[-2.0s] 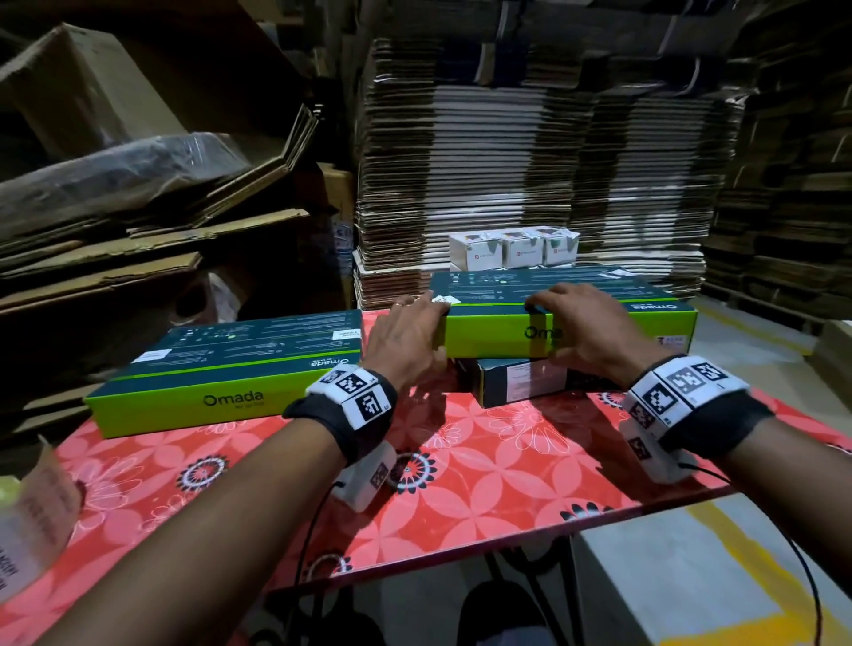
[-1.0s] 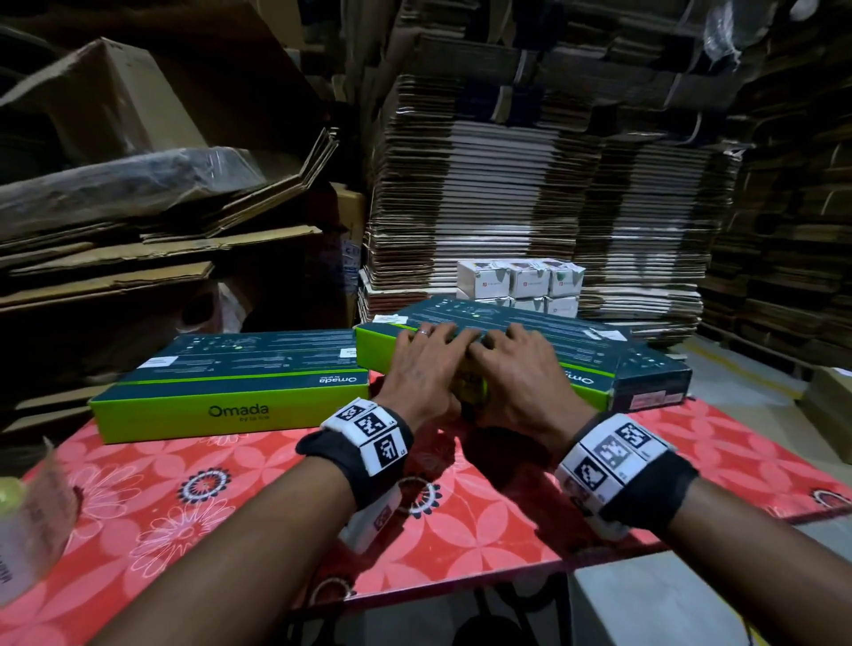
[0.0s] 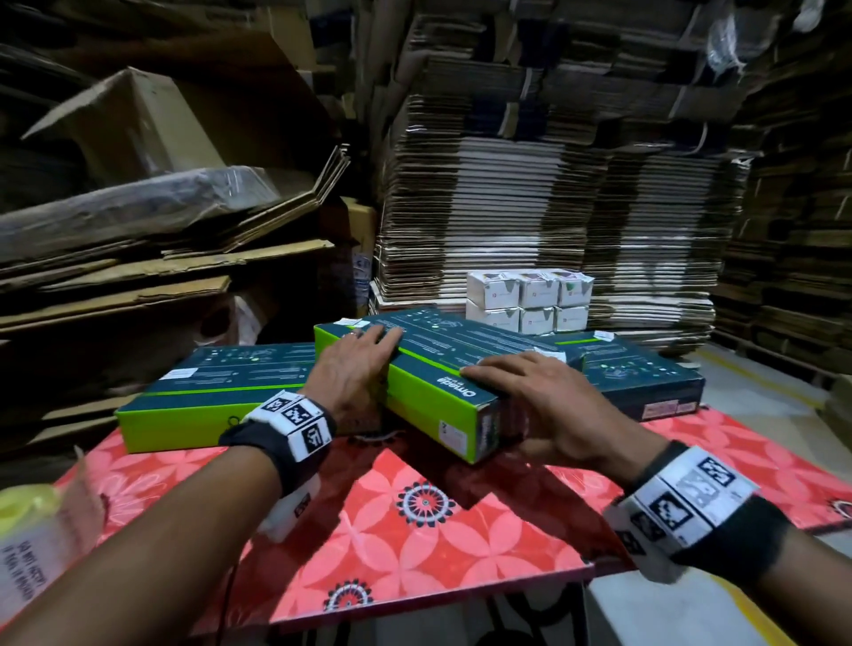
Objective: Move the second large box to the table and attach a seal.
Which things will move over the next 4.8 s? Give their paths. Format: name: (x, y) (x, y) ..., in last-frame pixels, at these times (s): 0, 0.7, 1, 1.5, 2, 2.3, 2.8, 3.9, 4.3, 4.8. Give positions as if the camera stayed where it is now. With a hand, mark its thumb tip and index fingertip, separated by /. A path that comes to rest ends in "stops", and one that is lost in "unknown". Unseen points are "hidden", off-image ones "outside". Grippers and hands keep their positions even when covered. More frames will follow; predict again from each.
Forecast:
large teal and green Omada box: (442, 369) (418, 366) (414, 371) (402, 375) (398, 373) (404, 371) (413, 370) (424, 371) stops
white seal sticker: (550, 354) (550, 354) (550, 354) (550, 354) (550, 354) (550, 354) (550, 354) (479, 371) (476, 370) (474, 361)
left hand: (377, 394)/(396, 341) (399, 370)/(423, 362) (420, 408)/(427, 359) (377, 416)/(408, 375) (366, 416)/(395, 368) (378, 412)/(397, 369) (379, 405)/(395, 368) (455, 393)/(459, 353) (455, 391)/(463, 355) (455, 391)/(466, 357)
right hand: (511, 461)/(464, 372) (407, 451)/(396, 382) (473, 402)/(465, 343) (469, 417)/(457, 391) (464, 440)/(462, 354) (479, 432)/(468, 343) (492, 416)/(483, 330) (478, 393)/(476, 369) (485, 377)/(483, 372) (479, 348)/(484, 355)

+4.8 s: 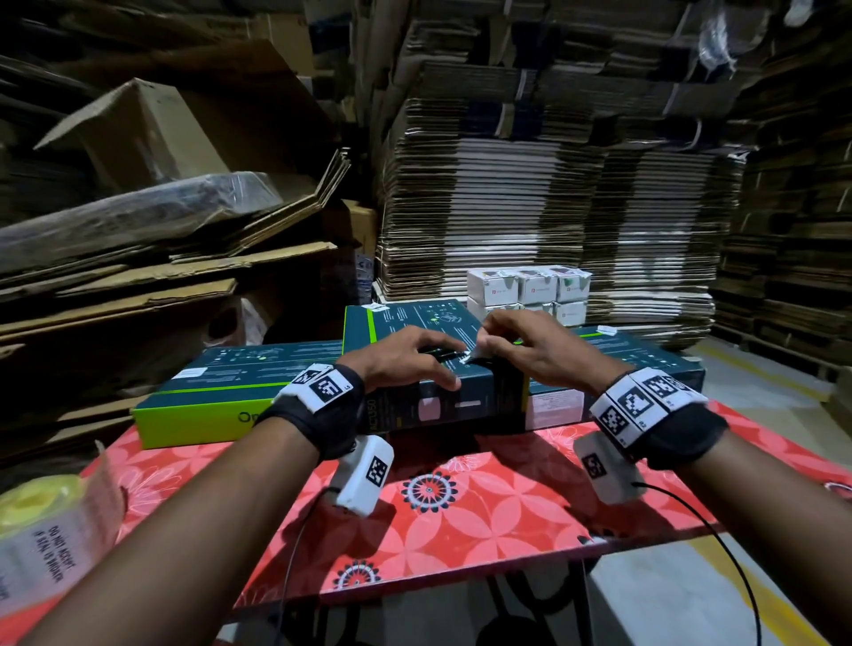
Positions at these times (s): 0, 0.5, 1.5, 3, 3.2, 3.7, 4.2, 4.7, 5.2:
white seal sticker: (473, 353) (468, 353) (443, 324) (428, 328) (434, 325) (436, 324) (407, 356) (404, 361) (402, 375)
left hand: (456, 383)/(466, 350) (456, 384)/(463, 347) (445, 326)/(444, 326) (428, 335)/(439, 322) (431, 333)/(439, 318) (415, 300)/(423, 309) (416, 393)/(428, 345) (419, 394)/(432, 351) (423, 389)/(442, 363)
right hand: (478, 341)/(483, 348) (478, 352)/(472, 354) (457, 323)/(459, 320) (461, 331)/(452, 314) (469, 315)/(449, 309) (459, 327)/(460, 317) (454, 364)/(444, 358) (441, 369)/(433, 364) (442, 376)/(426, 370)

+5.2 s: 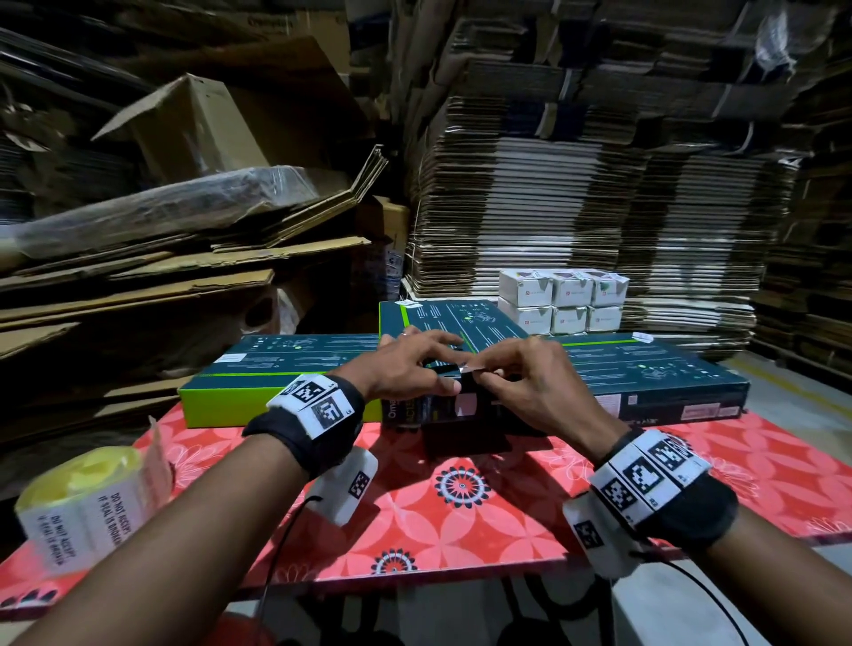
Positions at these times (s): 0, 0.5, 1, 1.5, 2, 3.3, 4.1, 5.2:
left hand: (460, 386)/(479, 361) (459, 385)/(478, 357) (474, 383)/(479, 359) (476, 390)/(486, 357) (473, 396)/(482, 355) (458, 397)/(471, 355) (464, 387)/(466, 354) (468, 359)/(460, 351)
right hand: (481, 374)/(465, 367) (482, 390)/(475, 382) (482, 370)/(476, 367) (482, 384)/(473, 367) (476, 397)/(476, 366) (491, 399)/(471, 359) (474, 387)/(479, 372) (479, 363)/(483, 366)

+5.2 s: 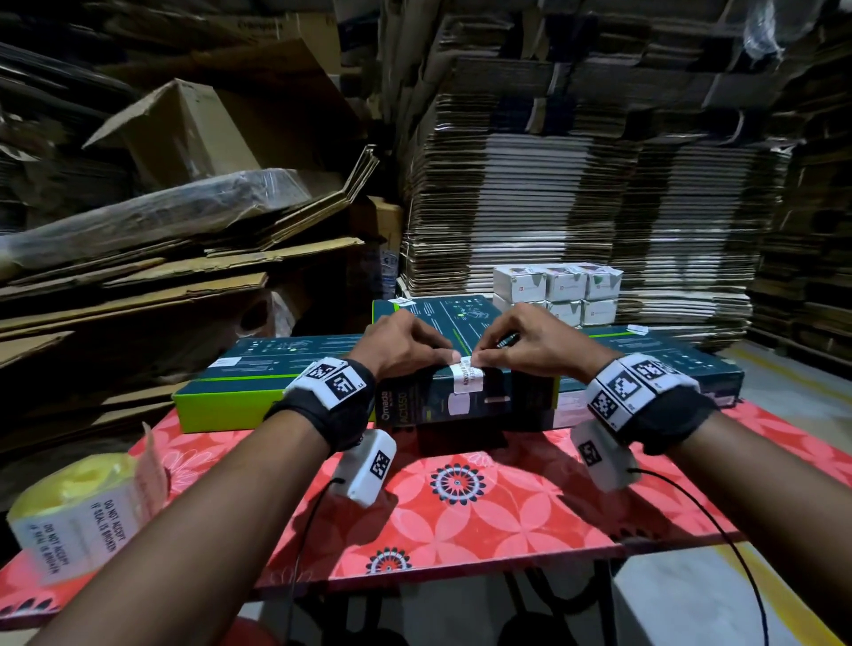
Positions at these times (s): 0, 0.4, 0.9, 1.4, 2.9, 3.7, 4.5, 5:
large teal and green Omada box: (455, 357) (458, 358) (455, 359) (455, 358) (456, 355) (446, 357) (421, 350) (417, 350)
white seal sticker: (466, 376) (467, 374) (467, 376) (467, 372) (469, 372) (344, 316) stops
left hand: (460, 356)/(453, 349) (453, 346)/(449, 348) (451, 353)/(450, 348) (439, 394)/(453, 350) (448, 406)/(462, 357) (388, 411)/(410, 352) (503, 427)/(471, 360) (482, 425)/(464, 363)
right hand: (471, 360)/(476, 363) (468, 347)/(468, 349) (465, 351)/(468, 355) (460, 391)/(472, 360) (478, 409)/(462, 354) (484, 417)/(499, 351) (517, 392)/(491, 346) (499, 408)/(481, 335)

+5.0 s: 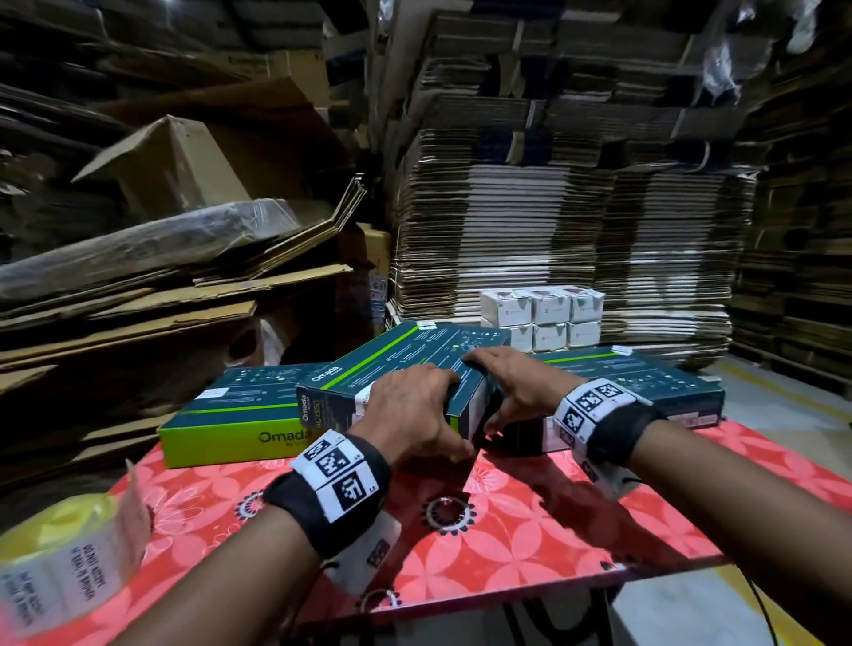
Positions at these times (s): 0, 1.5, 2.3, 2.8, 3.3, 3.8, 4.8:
large teal and green Omada box: (405, 377) (421, 377) (409, 383) (402, 382) (395, 379) (395, 382) (439, 382)
left hand: (471, 453)/(452, 389) (359, 402)/(391, 367) (429, 441)/(445, 376) (411, 441)/(416, 372) (519, 428)/(491, 380) (442, 438)/(443, 385) (399, 440)/(402, 383)
right hand: (488, 434)/(469, 360) (480, 419)/(481, 363) (521, 453)/(490, 371) (478, 457)/(484, 394) (525, 396)/(491, 365) (479, 403)/(463, 367) (509, 418)/(516, 369)

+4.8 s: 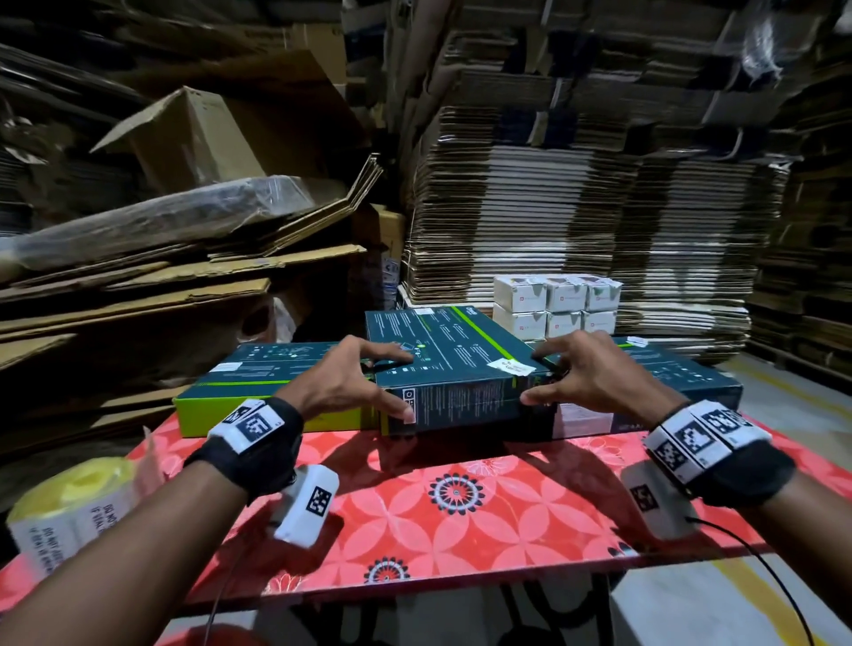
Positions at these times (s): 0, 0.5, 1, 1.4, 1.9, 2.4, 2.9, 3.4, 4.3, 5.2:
white seal sticker: (511, 366) (508, 366) (504, 366) (500, 363) (501, 361) (497, 349) (491, 331) (479, 328) stops
left hand: (411, 419)/(415, 363) (478, 398)/(478, 348) (487, 387)/(484, 365) (482, 386)/(484, 363) (482, 387)/(483, 365) (483, 386)/(483, 363) (486, 353)/(468, 316) (474, 333)/(471, 335) (466, 340)/(469, 336) (461, 338)/(464, 336)
right hand: (521, 402)/(530, 355) (513, 395)/(507, 368) (518, 373)/(517, 371) (508, 359)/(514, 358) (506, 362)/(491, 356) (497, 348)/(488, 341) (498, 321)/(494, 312) (492, 315)/(484, 312) (484, 327)/(476, 329) (489, 327)/(485, 329)

